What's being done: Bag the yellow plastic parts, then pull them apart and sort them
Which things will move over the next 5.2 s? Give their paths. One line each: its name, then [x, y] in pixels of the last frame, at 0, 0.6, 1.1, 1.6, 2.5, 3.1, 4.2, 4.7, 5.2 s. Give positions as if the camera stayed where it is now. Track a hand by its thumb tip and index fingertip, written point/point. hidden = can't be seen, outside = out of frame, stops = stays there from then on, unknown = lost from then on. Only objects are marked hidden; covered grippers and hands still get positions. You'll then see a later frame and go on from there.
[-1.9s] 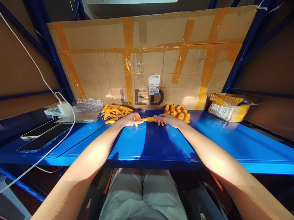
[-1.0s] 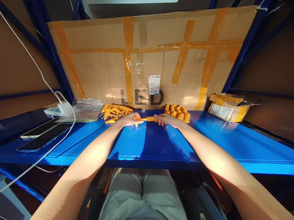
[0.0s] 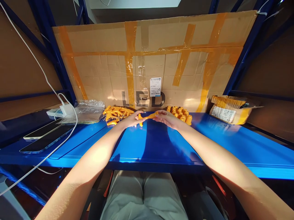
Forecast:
yellow corkscrew with sleeve: [147, 117] [158, 111] [161, 111] stops
yellow T-handle corkscrew: hidden hidden hidden hidden hidden hidden hidden [126, 118] [139, 120]
yellow plastic sleeve: hidden hidden hidden hidden [165, 118] [162, 119] [162, 119] [158, 119] [154, 122]
left hand: [147, 119]/[144, 114] [144, 118]/[143, 114] [144, 119]/[143, 116] [144, 119]/[143, 116] [135, 117]/[138, 117] [125, 119]/[128, 117] unknown
right hand: [154, 115]/[156, 113] [160, 115]/[155, 114] [157, 118]/[153, 115] unknown

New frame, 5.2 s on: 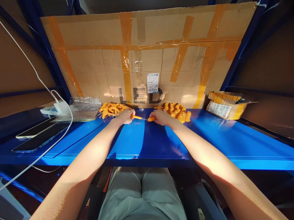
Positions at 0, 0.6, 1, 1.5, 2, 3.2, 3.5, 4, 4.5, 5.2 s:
left hand: [132, 117]/[134, 116] [137, 119]/[138, 118] [140, 120]/[139, 119] [137, 120]/[138, 117] [138, 120]/[139, 118] [143, 120]/[139, 117] stops
right hand: [156, 119]/[150, 119] [152, 120]/[148, 117] [152, 119]/[148, 116] [152, 122]/[151, 114] [151, 111]/[156, 121] [151, 117]/[154, 117] [151, 115]/[155, 119] [152, 108]/[156, 122] [152, 121]/[155, 117] [152, 118]/[156, 119]

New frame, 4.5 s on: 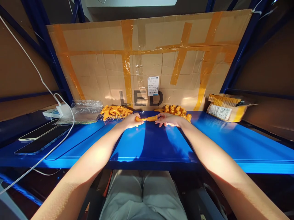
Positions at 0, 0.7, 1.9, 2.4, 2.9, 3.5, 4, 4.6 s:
right hand: [153, 123]/[156, 120] [152, 120]/[156, 121] [152, 124]/[156, 120] [152, 122]/[155, 120] [151, 120]/[157, 124] [151, 115]/[157, 124] [151, 118]/[156, 124] [151, 121]/[155, 122]

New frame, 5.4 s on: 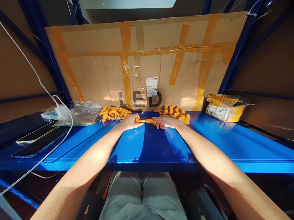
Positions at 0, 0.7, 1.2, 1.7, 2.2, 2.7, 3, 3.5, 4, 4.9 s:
yellow T-handle corkscrew: [139, 120] [139, 120] [140, 119] [139, 119] [140, 119] [139, 117] [145, 109] hidden hidden hidden
yellow plastic sleeve: [150, 121] [151, 120] [152, 119] [151, 118] [151, 119] [150, 116] [156, 108] [153, 107] [154, 110] hidden
left hand: [144, 124]/[139, 121] [144, 122]/[139, 119] [144, 122]/[139, 118] [143, 123]/[138, 119] [143, 123]/[139, 119] [143, 120]/[139, 117] [142, 117]/[140, 107] [141, 119]/[140, 112] [141, 119]/[141, 113] [141, 121]/[141, 121]
right hand: [149, 116]/[155, 125] [151, 114]/[154, 122] [152, 115]/[154, 121] [148, 123]/[149, 118] [148, 123]/[149, 122] [149, 118]/[149, 115] [155, 108]/[157, 105] [157, 109]/[154, 107] [157, 115]/[153, 114] [166, 109]/[165, 109]

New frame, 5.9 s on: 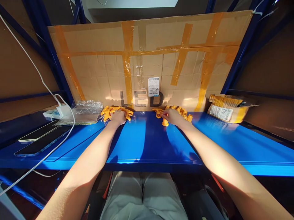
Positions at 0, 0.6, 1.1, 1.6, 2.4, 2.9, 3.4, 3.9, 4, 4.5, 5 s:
yellow T-handle corkscrew: hidden hidden hidden [121, 113] [142, 122] [139, 123] [141, 123] stops
yellow plastic sleeve: [165, 120] [161, 121] [160, 121] [159, 121] [157, 121] [159, 121] [155, 122] [155, 119] [155, 119] [154, 121] [154, 121]
left hand: [123, 118]/[126, 117] [122, 115]/[125, 112] [120, 117]/[122, 113] [119, 114]/[123, 112] [144, 122]/[145, 120] [137, 120]/[135, 118] [144, 125]/[142, 123] [145, 124]/[142, 120] [145, 124]/[142, 120] [141, 126]/[141, 124] [140, 126]/[140, 124]
right hand: [162, 115]/[163, 119] [157, 118]/[158, 118] [157, 124]/[160, 121] [156, 124]/[160, 122] [157, 125]/[157, 123] [160, 124]/[157, 122] [154, 125]/[152, 121] [154, 123]/[152, 120] [154, 123]/[152, 119] [154, 124]/[151, 120] [153, 124]/[151, 121]

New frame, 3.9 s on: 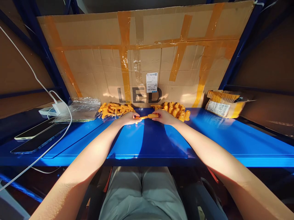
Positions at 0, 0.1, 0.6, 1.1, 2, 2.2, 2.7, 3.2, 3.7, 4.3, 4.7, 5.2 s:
right hand: [152, 119]/[150, 116] [152, 119]/[150, 116] [152, 120]/[149, 117] [151, 120]/[149, 118] [152, 121]/[154, 116] [152, 112]/[158, 120] [153, 119]/[155, 118] [153, 109]/[157, 122] unknown

